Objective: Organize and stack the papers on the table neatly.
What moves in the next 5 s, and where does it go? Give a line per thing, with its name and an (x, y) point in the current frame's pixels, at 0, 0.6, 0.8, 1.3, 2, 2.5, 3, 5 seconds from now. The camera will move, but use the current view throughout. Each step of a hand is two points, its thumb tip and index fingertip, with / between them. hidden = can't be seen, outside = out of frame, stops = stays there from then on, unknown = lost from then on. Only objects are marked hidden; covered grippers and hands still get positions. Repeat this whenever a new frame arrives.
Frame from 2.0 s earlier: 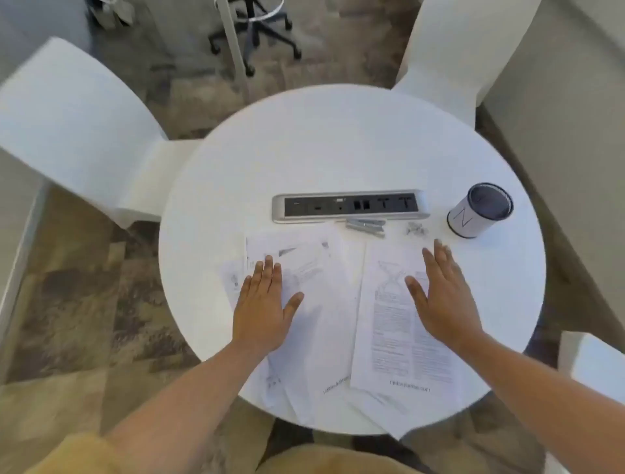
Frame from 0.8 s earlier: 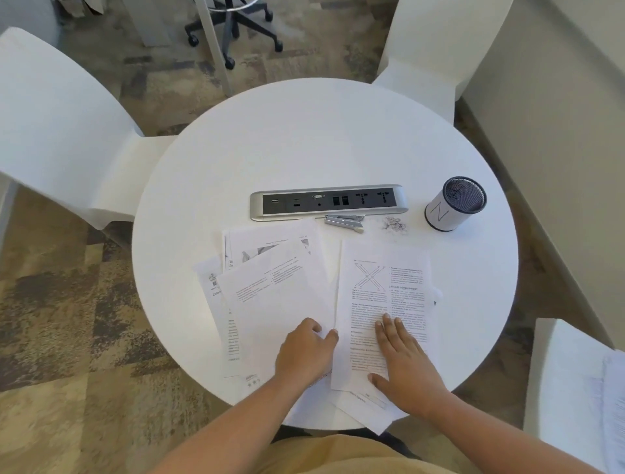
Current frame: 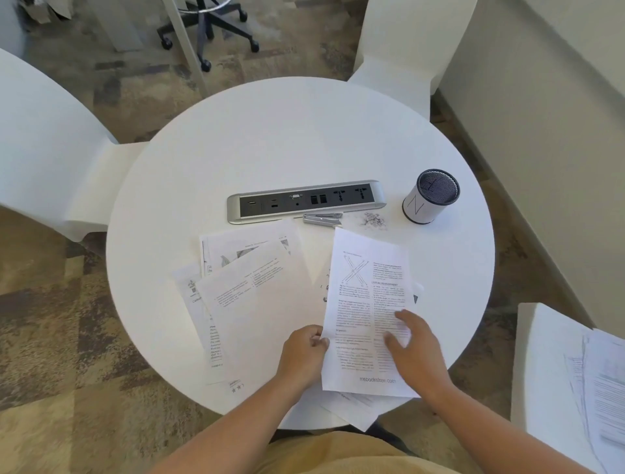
printed sheet with X diagram: (369, 311) (324, 314) (314, 317) (305, 313) (352, 300) (352, 297) (364, 286) hidden
worksheets with dark corner label: (359, 409) (391, 321) (383, 322) (383, 323) (424, 348) (420, 348) (405, 399) hidden
left hand: (325, 335)/(337, 335) (275, 350)/(286, 345) (268, 354)/(279, 346) (260, 351)/(271, 343) (295, 320)/(297, 321) (300, 316)/(310, 314) (310, 311)/(317, 312) unknown
right hand: (386, 331)/(396, 309) (382, 324)/(413, 317) (375, 319)/(406, 310) (394, 305)/(395, 303) (399, 287)/(388, 291) (394, 282)/(383, 289) (410, 263)/(391, 270) unknown

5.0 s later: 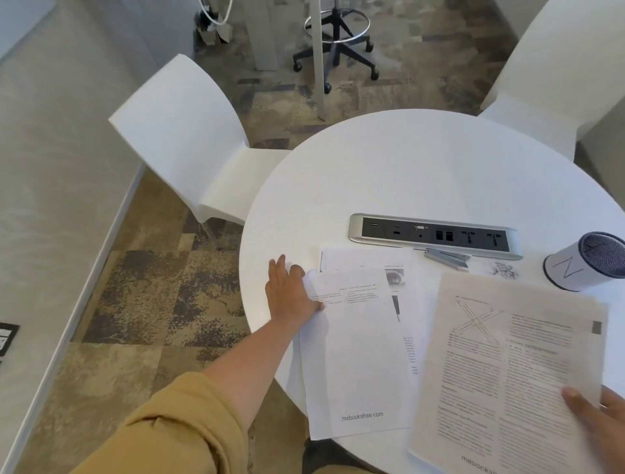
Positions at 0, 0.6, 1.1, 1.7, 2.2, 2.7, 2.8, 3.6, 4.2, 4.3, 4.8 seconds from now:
printed sheet with X diagram: hidden (503, 376) (505, 382) (509, 381) (504, 375) (502, 371) (504, 370) (515, 371) stops
mostly blank printed sheets: hidden (366, 357) (371, 363) (379, 359) (377, 355) (377, 350) (379, 349) (392, 338) (393, 330) stops

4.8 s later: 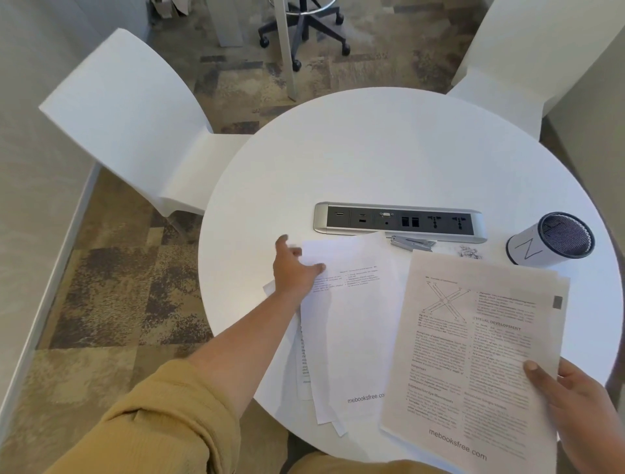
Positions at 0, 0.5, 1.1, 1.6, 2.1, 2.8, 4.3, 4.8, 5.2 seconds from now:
printed sheet with X diagram: (475, 358) (464, 353) (475, 332) hidden hidden hidden hidden hidden hidden
mostly blank printed sheets: (349, 332) (354, 340) (332, 299) (412, 330) (400, 329) (443, 344) (466, 329) (496, 342) hidden
papers with exam cover page: (301, 357) (301, 357) (301, 357) (301, 357) (301, 357) (329, 321) (297, 303) (375, 284) (409, 262)
left hand: (324, 264)/(290, 238) (323, 325)/(331, 325) (271, 269)/(269, 296) (341, 284)/(329, 309) (341, 293)/(334, 294) (304, 304)/(277, 288) (243, 258)/(254, 263) (293, 245)/(309, 244) (319, 209)/(325, 234)
right hand: (522, 364)/(515, 361) (513, 358)/(504, 352) (529, 329)/(505, 331) (476, 313)/(451, 317) (444, 328)/(441, 321) (495, 353)/(484, 358) (521, 341)/(509, 334) (517, 302)/(501, 298) (483, 305)/(470, 288)

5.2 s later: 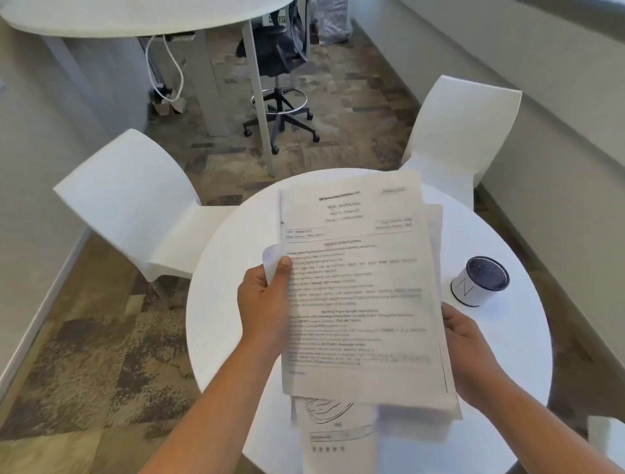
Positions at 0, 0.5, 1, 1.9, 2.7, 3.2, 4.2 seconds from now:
papers with exam cover page: (359, 293) (374, 295) (359, 279) (364, 326) (364, 316) (358, 321) (362, 313)
left hand: (289, 255)/(294, 274) (300, 265)/(318, 272) (288, 252)/(314, 246) (324, 293)/(329, 286) (334, 300)/(336, 281) (336, 304)/(335, 291) (327, 302)/(334, 302)
right hand: (414, 321)/(402, 309) (414, 328)/(407, 326) (406, 309)/(395, 299) (398, 320)/(392, 305) (392, 316)/(387, 296) (394, 326)/(394, 304) (393, 310)/(392, 292)

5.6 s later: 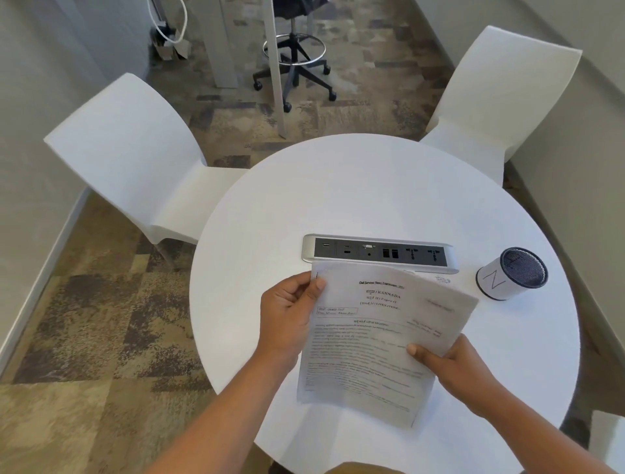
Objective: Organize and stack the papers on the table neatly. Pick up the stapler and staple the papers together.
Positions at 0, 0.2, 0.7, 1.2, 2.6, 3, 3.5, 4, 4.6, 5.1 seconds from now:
papers with exam cover page: (376, 340) (352, 348) (322, 343) (322, 336) (353, 352) (361, 353) (352, 357) (348, 353) (312, 356) (311, 360)
small silver stapler: (391, 274) (391, 274) (393, 273) (395, 277) (375, 282) (372, 288) (368, 291) (381, 279) (381, 267) (380, 272)
left hand: (322, 280)/(328, 272) (309, 283)/(313, 277) (293, 281)/(297, 276) (293, 280)/(296, 276) (337, 289)/(341, 283) (348, 289)/(351, 282) (350, 305)/(346, 291) (338, 299)/(336, 288) (299, 306)/(296, 297) (289, 320)/(286, 311)
right hand: (410, 348)/(403, 334) (397, 340)/(388, 336) (402, 286)/(408, 263) (400, 293)/(402, 281) (358, 302)/(353, 272) (357, 308)/(353, 280) (357, 302)/(357, 290) (365, 294)/(361, 267) (393, 279)/(393, 264) (392, 282)/(391, 266)

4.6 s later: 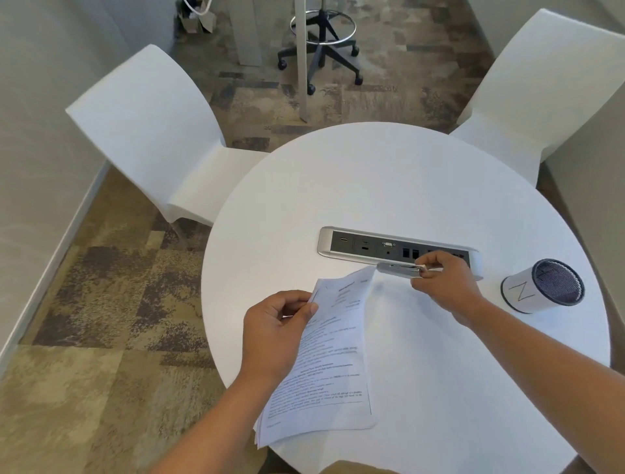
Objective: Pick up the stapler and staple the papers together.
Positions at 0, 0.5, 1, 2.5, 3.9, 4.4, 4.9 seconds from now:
papers with exam cover page: (325, 360) (324, 363) (316, 367) (454, 356) (471, 347) (465, 348) (472, 352)
small silver stapler: (402, 270) (399, 273) (403, 276) hidden hidden hidden (430, 327)
left hand: (314, 306)/(312, 296) (303, 319)/(301, 310) (307, 322)/(308, 311) (393, 321)/(418, 292) (447, 340)/(454, 335) (412, 342)/(441, 334) (410, 338)/(411, 333)
right hand: (415, 283)/(416, 268) (411, 285)/(412, 268) (421, 284)/(427, 275) (516, 406)/(441, 354) (585, 378)/(462, 346) (492, 385)/(452, 376) (475, 379)/(444, 384)

